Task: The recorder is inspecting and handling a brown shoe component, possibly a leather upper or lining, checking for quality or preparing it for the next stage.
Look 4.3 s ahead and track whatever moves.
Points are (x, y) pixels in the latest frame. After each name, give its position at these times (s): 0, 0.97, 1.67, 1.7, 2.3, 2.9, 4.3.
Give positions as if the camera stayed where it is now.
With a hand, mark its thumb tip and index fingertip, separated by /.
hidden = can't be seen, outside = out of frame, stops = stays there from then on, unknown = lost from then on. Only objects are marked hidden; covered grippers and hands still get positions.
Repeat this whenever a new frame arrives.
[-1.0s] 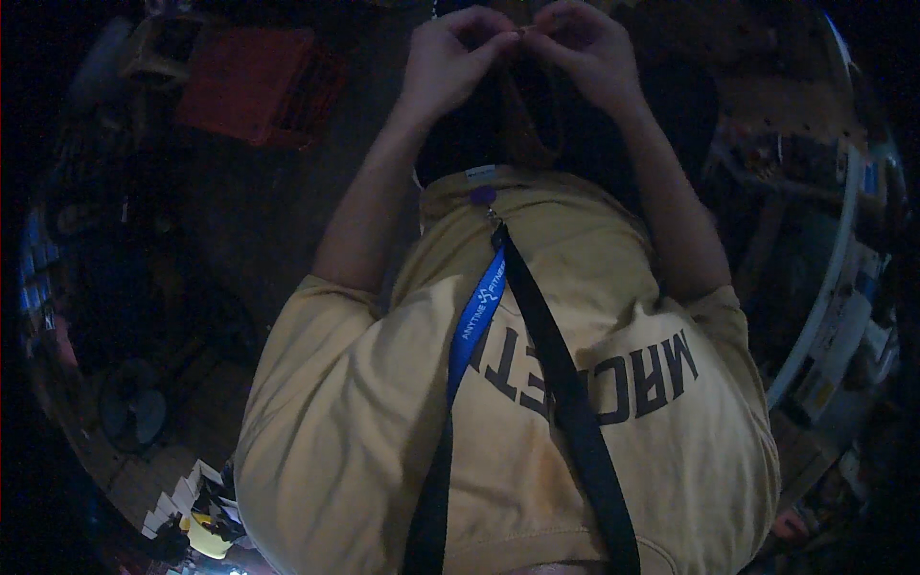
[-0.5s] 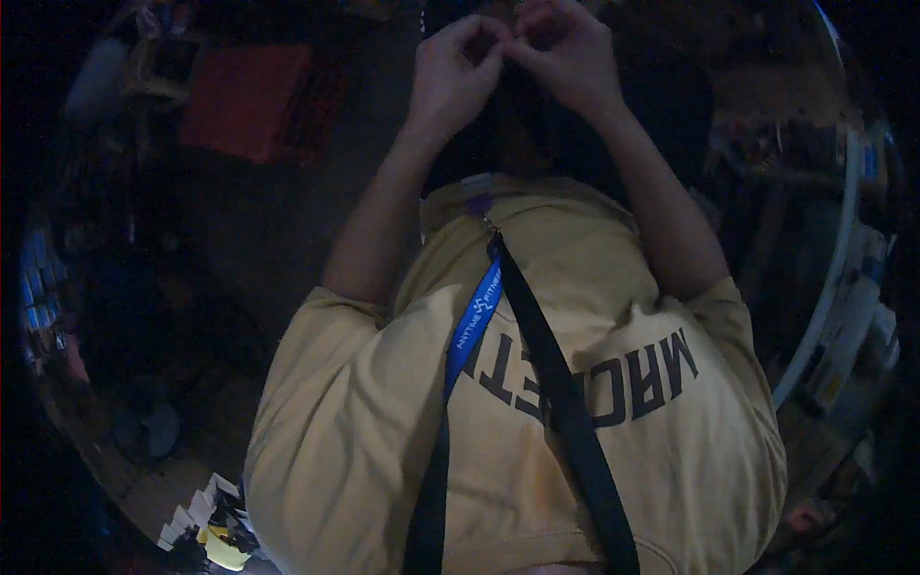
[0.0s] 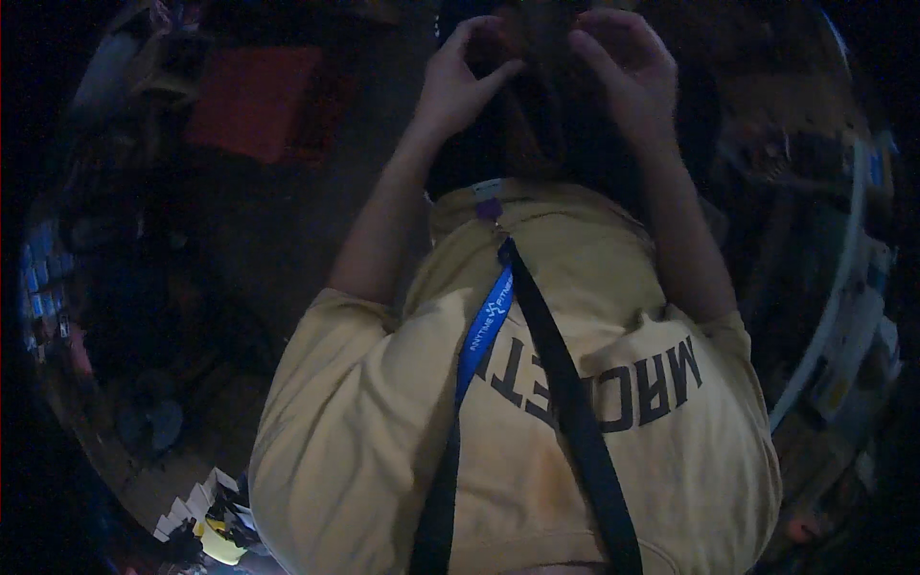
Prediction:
brown leather shoe upper: (535, 86) (534, 83) (524, 92) (524, 92) (525, 93) (527, 87) (542, 107)
left hand: (519, 61)/(503, 27) (532, 55)/(528, 37) (521, 54)/(520, 49) (521, 52)/(520, 47) (522, 42)/(516, 35) (520, 27)/(517, 16) (529, 74)/(520, 54)
right hand: (572, 38)/(580, 16) (551, 46)/(549, 33) (520, 57)/(523, 46) (519, 57)/(523, 45) (517, 55)/(524, 41) (526, 49)/(526, 42) (688, 30)/outside

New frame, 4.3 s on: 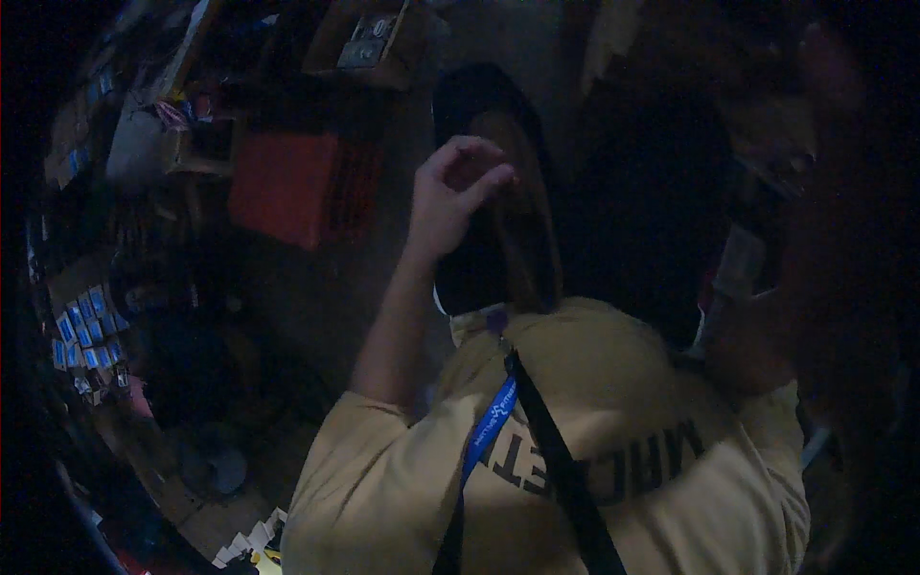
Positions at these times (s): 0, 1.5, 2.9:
brown leather shoe upper: (520, 208) (520, 226) (689, 214)
left hand: (503, 178)/(493, 158) (510, 223)/(495, 200) (690, 170)/(686, 160)
right hand: (629, 116)/(619, 49) (656, 101)/(643, 35) (677, 243)/(725, 213)

